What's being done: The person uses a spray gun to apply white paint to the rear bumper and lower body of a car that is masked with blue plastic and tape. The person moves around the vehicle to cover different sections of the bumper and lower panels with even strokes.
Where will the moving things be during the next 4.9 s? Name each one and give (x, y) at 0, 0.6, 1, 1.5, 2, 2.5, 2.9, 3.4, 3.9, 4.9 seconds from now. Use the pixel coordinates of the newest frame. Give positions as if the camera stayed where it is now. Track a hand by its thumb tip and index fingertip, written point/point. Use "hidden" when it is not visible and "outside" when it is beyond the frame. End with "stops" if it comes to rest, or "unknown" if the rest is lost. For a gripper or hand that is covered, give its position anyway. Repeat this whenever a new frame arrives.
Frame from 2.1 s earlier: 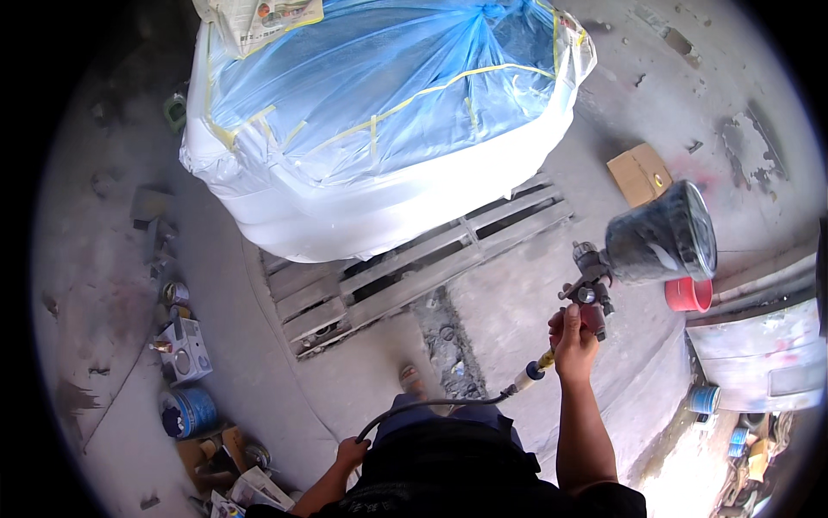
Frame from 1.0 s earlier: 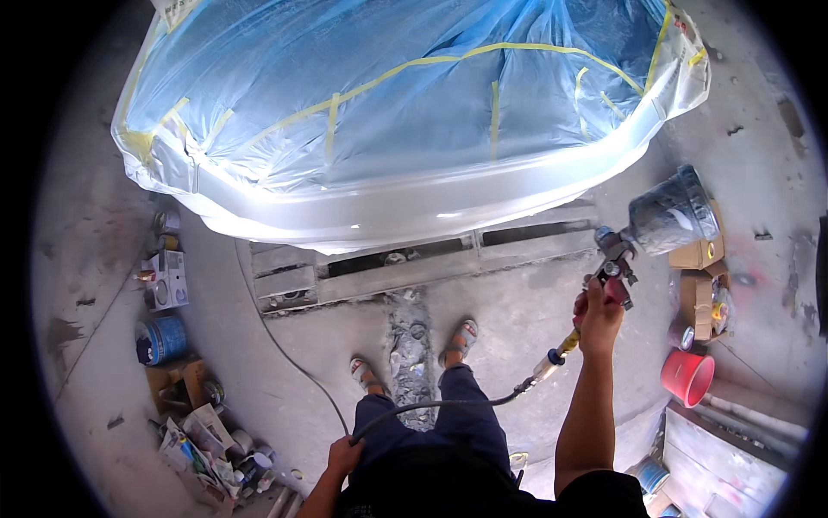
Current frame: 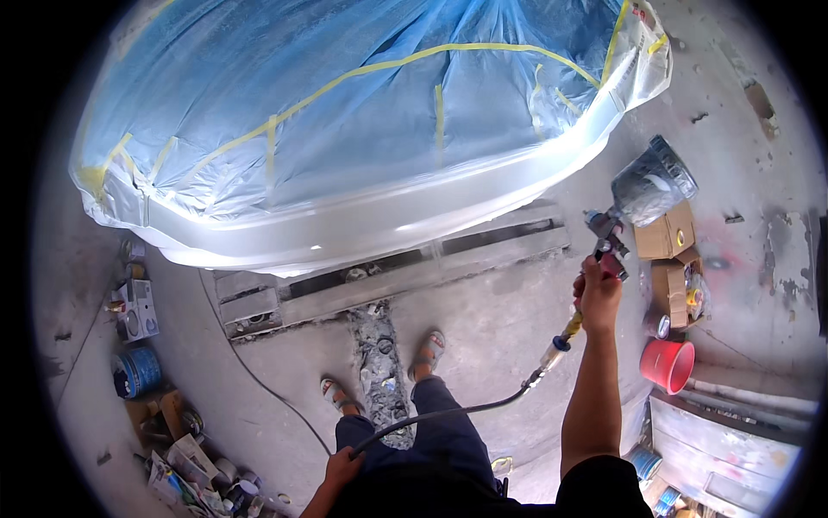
spray gun with paint cup: (629, 207) (455, 265) (618, 252) (488, 318) (640, 236) (602, 217) (671, 194) (591, 219) (681, 189) (691, 169)
black air hose: (401, 423) (365, 455) (395, 432) (358, 442) (445, 408) (450, 416) (473, 385) (447, 407) (476, 371) (533, 338)
left hand: (363, 455)/(354, 461) (332, 476)/(323, 480) (358, 456)/(347, 461) (317, 468)/(309, 473) (407, 439)/(395, 445) (419, 440)/(407, 445) (440, 419)/(427, 425) (409, 434)/(396, 439) (435, 405)/(423, 410) (493, 369)/(483, 367)
right hand: (593, 258)/(583, 281) (439, 341)/(441, 348) (574, 302)/(575, 308) (448, 367)/(442, 357) (607, 274)/(603, 288) (589, 275)/(579, 275) (642, 227)/(635, 241) (571, 273)/(567, 279) (648, 225)/(642, 236) (663, 204)/(671, 202)

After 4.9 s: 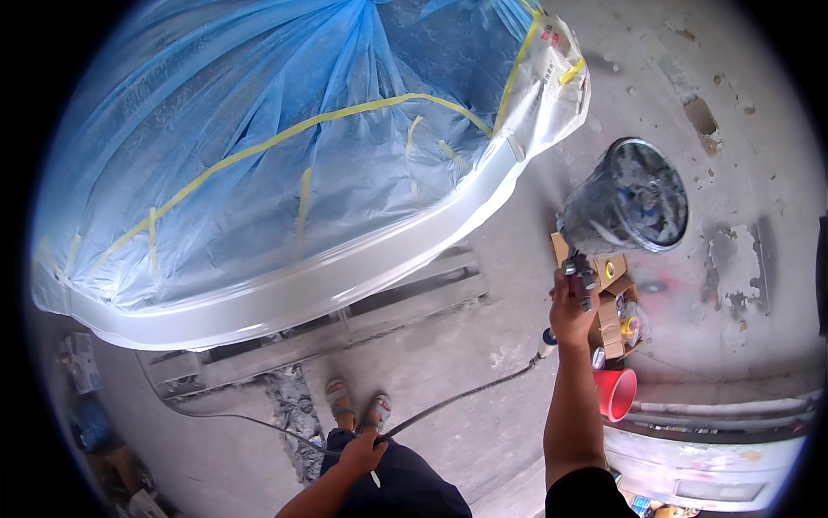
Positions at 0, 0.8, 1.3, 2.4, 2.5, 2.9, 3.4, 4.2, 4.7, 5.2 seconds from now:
spray gun with paint cup: (598, 227) (578, 162) (533, 286) (500, 366) (527, 344) (538, 313) (464, 370) (325, 432) (477, 395) (417, 410)
black air hose: (427, 412) (427, 417) (408, 457) (414, 469) (422, 463) (414, 460) (385, 471) (344, 490) (361, 468) (322, 470)
left hand: (387, 445)/(378, 442) (387, 447)/(380, 446) (363, 467)/(355, 465) (393, 494)/(382, 497) (403, 489)/(393, 493) (399, 498)/(390, 503) (375, 512)/(369, 517) (351, 508)/(348, 513) (358, 501)/(352, 506) (307, 506)/(300, 508)
right hand: (558, 275)/(570, 270) (557, 240)/(574, 225) (505, 352)/(509, 350) (492, 401)/(490, 399) (507, 382)/(505, 383) (505, 348)/(501, 352) (430, 398)/(431, 404) (312, 438)/(314, 435) (438, 399)/(436, 396) (377, 415)/(384, 402)

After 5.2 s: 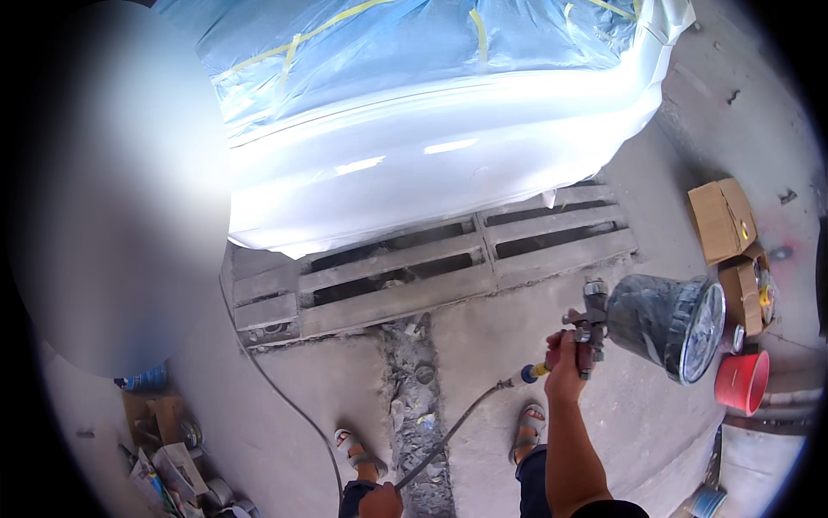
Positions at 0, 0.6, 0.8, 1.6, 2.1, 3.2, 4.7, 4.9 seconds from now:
spray gun with paint cup: (625, 319) (604, 324) (643, 313) (631, 303) (385, 351) (357, 347) (555, 315) (668, 360)
black air hose: (440, 444) (408, 420) (417, 398) (419, 401) (374, 426) (381, 430) (382, 411) (412, 425)
left hand: (401, 494)/(389, 495) (361, 449)/(351, 446) (375, 424)/(366, 420) (371, 426)/(366, 422) (356, 446)/(355, 440) (363, 461)/(360, 453) (343, 438)/(343, 434) (359, 448)/(359, 445)
right hand: (567, 332)/(575, 315) (544, 334)/(546, 327) (586, 316)/(581, 319) (582, 311)/(571, 321) (412, 353)/(413, 337) (385, 357)/(379, 333) (502, 332)/(504, 322) (619, 364)/(616, 359)

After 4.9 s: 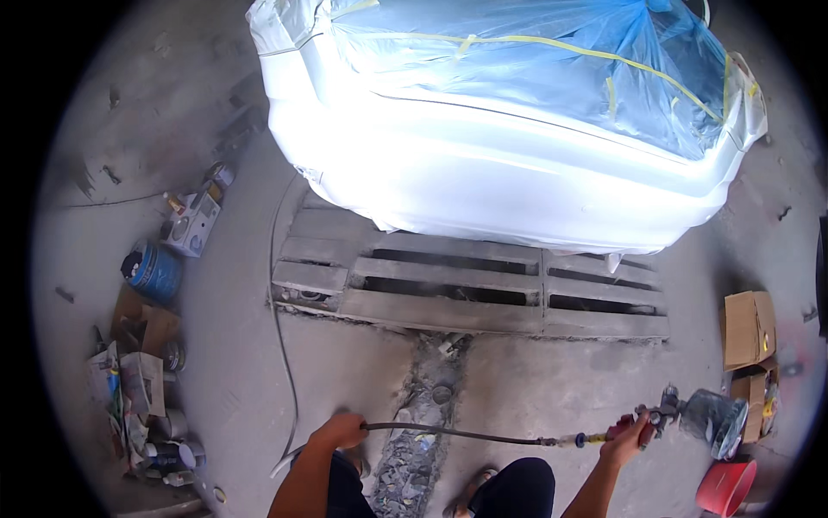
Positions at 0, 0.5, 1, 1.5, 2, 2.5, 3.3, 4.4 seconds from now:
spray gun with paint cup: (690, 417) (702, 406) (705, 328) (780, 295) (760, 285) (783, 280) (792, 239) (774, 235)
black air hose: (427, 429) (429, 485) (469, 465) (551, 439) (584, 453) (643, 461) (647, 469) (701, 431)
left hand: (364, 433)/(362, 431) (346, 517)/(330, 515) (408, 511)/(397, 513) (498, 494)/(477, 497) (549, 504)/(530, 511) (628, 508)/outside outside (698, 466)/(687, 481)
right hand: (647, 413)/(643, 411) (667, 417)/(659, 405) (681, 348)/(675, 344) (760, 303)/(753, 309) (755, 308)/(750, 303) (779, 304)/(775, 297) (795, 272)/(787, 266) (782, 264)/(780, 262)

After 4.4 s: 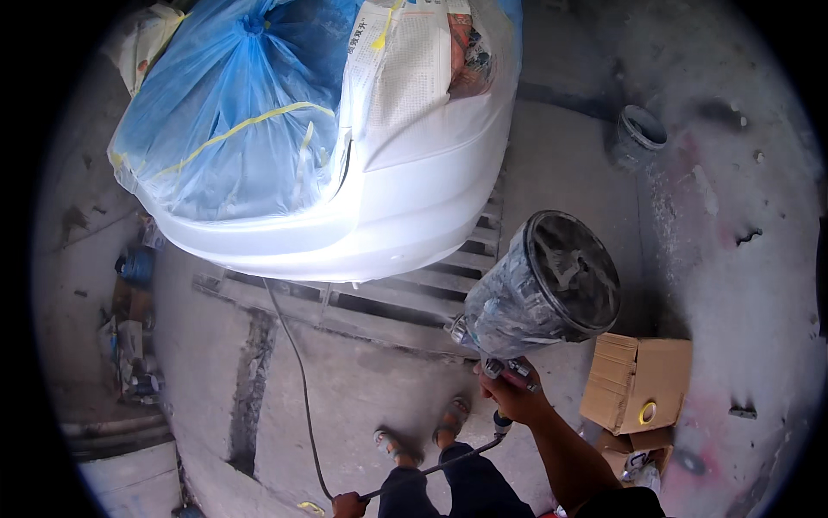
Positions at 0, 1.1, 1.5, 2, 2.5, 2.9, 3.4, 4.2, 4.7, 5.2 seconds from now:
spray gun with paint cup: (510, 311) (604, 296) (425, 398) (564, 347) (409, 404) (498, 351) (428, 361) (314, 347) (401, 340) (287, 338)
black air hose: (414, 475) (418, 459) (373, 494) (411, 455) (285, 429) (399, 410) (356, 408) (331, 414) (350, 420) (330, 407)
left hand: (371, 500)/(358, 503) (383, 490)/(372, 494) (364, 505)/(351, 509) (376, 485)/(367, 487) (336, 471)/(332, 469) (361, 431)/(358, 429) (322, 420)/(320, 422) (317, 429)/(313, 427) (335, 428)/(334, 425) (318, 425)/(317, 422)
right hand: (485, 374)/(488, 367) (558, 322)/(554, 335) (435, 401)/(437, 391) (519, 357)/(524, 351) (406, 386)/(409, 379) (467, 357)/(470, 352) (396, 368)/(398, 368) (323, 363)/(319, 353) (391, 364)/(396, 355) (315, 346)/(309, 333)

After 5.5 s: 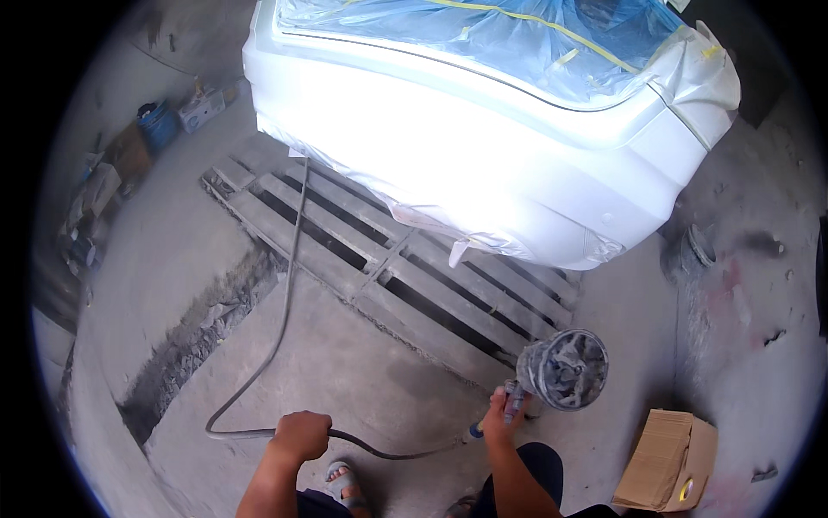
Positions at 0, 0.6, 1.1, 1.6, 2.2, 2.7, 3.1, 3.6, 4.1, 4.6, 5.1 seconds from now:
spray gun with paint cup: (543, 373) (561, 351) (584, 365) (605, 352) (607, 350) (610, 349) (601, 353) (648, 352) (616, 367) (627, 348) (595, 376)
black air hose: (362, 444) (351, 434) (358, 440) (388, 452) (292, 461) (275, 449) (421, 438) (424, 419) (398, 415) (402, 393) (398, 425)
left hand: (320, 436)/(323, 434) (289, 430)/(287, 417) (296, 440)/(291, 428) (343, 472)/(330, 469) (388, 452)/(381, 439) (368, 450)/(364, 441) (377, 433)/(369, 433) (372, 421)/(363, 419) (342, 426)/(329, 418) (335, 425)/(318, 419) (353, 444)/(337, 435)
right hand: (497, 391)/(510, 380) (521, 370)/(514, 364) (550, 382)/(542, 379) (574, 367)/(568, 369) (497, 353)/(496, 340) (556, 369)/(561, 354) (570, 377)/(563, 374) (613, 366)/(606, 371) (587, 377)/(577, 376) (598, 349)/(589, 352) (562, 384)/(559, 383)

